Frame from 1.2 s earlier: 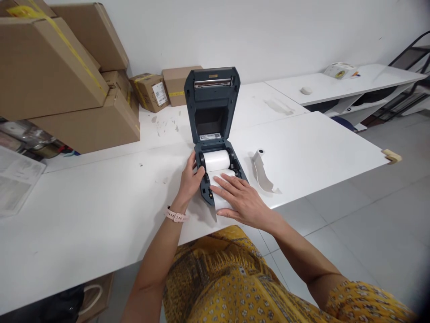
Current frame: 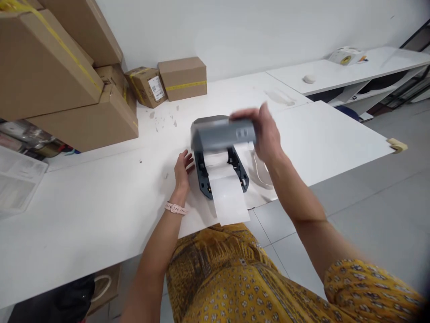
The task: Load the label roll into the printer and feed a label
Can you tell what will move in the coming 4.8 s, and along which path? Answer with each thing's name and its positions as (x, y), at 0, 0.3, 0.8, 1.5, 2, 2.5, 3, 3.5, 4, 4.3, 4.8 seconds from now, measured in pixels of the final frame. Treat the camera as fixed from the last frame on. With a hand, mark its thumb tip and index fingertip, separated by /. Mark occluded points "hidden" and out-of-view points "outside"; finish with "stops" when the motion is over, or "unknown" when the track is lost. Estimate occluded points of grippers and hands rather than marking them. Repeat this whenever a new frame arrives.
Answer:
dark gray label printer: (220, 156) (219, 162) (219, 162) (219, 162) (218, 160) (218, 161) (221, 162) (216, 147) stops
large white label roll: (216, 159) (216, 159) (216, 159) (216, 159) (216, 159) (216, 159) (216, 159) (216, 159) (216, 159) (213, 158) (242, 128)
left hand: (182, 153)/(188, 151) (198, 159)/(189, 147) (210, 171)/(198, 156) (236, 211)/(230, 231) (199, 199)/(206, 214) (200, 184)/(196, 171) (205, 191)/(196, 169) (191, 146)/(186, 140) (203, 164)/(195, 151) stops
right hand: (257, 94)/(225, 106) (239, 163)/(240, 144) (236, 167)/(242, 146) (238, 167)/(237, 148) (232, 178)/(225, 173) (232, 175)/(226, 169) (251, 180)/(244, 158) (234, 101)/(235, 68) (213, 106)/(214, 89) (208, 167)/(198, 145) (248, 130)/(236, 96)

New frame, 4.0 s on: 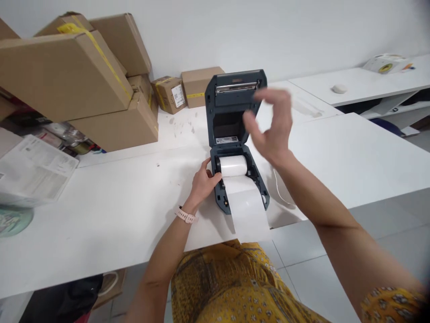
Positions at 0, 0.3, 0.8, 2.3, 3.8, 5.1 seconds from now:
large white label roll: (233, 166) (229, 167) (268, 139) (262, 147) stops
small white paper roll: (282, 161) (282, 161) hidden (233, 174) stops
left hand: (219, 173)/(212, 158) (218, 173)/(212, 158) (216, 173)/(210, 156) (215, 174)/(211, 155) (221, 172)/(214, 157) (203, 160)/(204, 156)
right hand: (239, 115)/(240, 98) (225, 176)/(216, 152) (276, 143)/(263, 105) (228, 176)/(225, 170) (244, 212)/(229, 204) (272, 54)/(248, 66)

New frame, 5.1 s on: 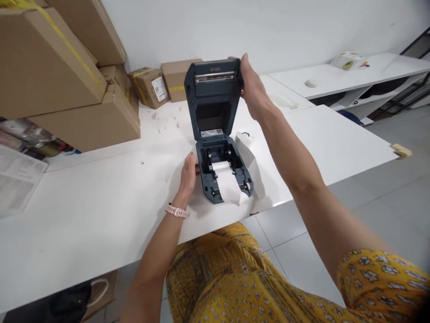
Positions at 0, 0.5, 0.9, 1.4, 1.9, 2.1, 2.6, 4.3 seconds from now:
dark gray label printer: (220, 148) (224, 166) (224, 165) (226, 170) (225, 165) (223, 165) (214, 171) (197, 177)
left hand: (189, 154)/(190, 151) (210, 168)/(197, 151) (220, 179)/(204, 160) (235, 205)/(236, 216) (239, 201)/(236, 219) (237, 202)/(237, 219) (190, 211)/(193, 221) (173, 199)/(179, 184)
right hand: (248, 45)/(227, 57) (244, 176)/(241, 155) (243, 174)/(245, 150) (240, 182)/(229, 173) (230, 184)/(225, 178) (230, 184)/(225, 177) (235, 172)/(235, 164) (209, 172)/(213, 158)

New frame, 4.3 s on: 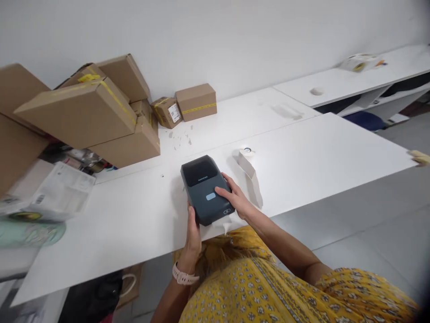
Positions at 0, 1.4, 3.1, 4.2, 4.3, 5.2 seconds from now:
dark gray label printer: (207, 189) (204, 182) hidden (208, 177) stops
large white label roll: (246, 154) (246, 154) (246, 154) (238, 149) (237, 148) (206, 179)
small white paper roll: hidden (208, 192) (277, 164) hidden hidden (258, 169)
right hand: (215, 186)/(219, 173) (215, 158)/(205, 136) (280, 167)/(275, 158) unknown

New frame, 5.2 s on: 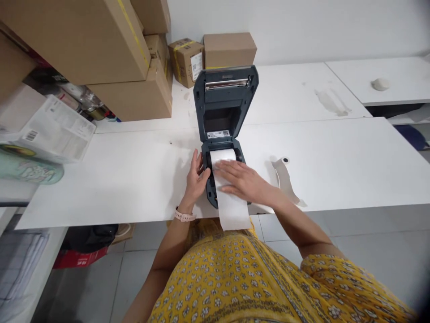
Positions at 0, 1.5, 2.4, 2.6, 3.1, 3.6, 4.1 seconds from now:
dark gray label printer: (222, 154) (224, 155) (232, 169) (229, 169) stops
left hand: (211, 168)/(196, 148) (208, 166)/(199, 155) (221, 200)/(230, 184) (216, 202)/(228, 189) (219, 204)/(225, 193) (235, 222)/(228, 234) (234, 222)/(224, 232)
right hand: (220, 189)/(212, 172) (222, 218)/(214, 197) (287, 193)/(283, 180) (257, 185)/(258, 167) (247, 188)/(252, 165) (248, 186)/(248, 166) (249, 186)/(248, 165)

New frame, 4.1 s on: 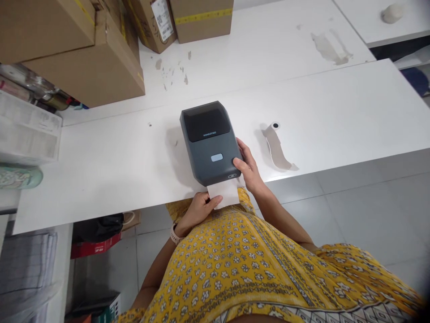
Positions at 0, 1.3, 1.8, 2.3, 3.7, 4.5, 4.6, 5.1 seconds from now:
dark gray label printer: (210, 144) (211, 145) (209, 131) stops
large white label roll: hidden hidden (208, 138) (208, 138) (254, 110) (249, 118) stops
small white paper roll: (273, 128) (273, 128) (273, 128) (273, 128) (273, 128) (279, 125) (286, 120) (212, 146)
left hand: (224, 197)/(216, 208) (202, 173)/(184, 152) (178, 137)/(170, 121) (197, 150)/(185, 132) stops
right hand: (234, 159)/(234, 138) (234, 155)/(235, 132) (256, 60)/(223, 18) outside (252, 119)/(248, 82) (273, 129)/(267, 122) (276, 126)/(265, 114) (208, 150)/(201, 140)

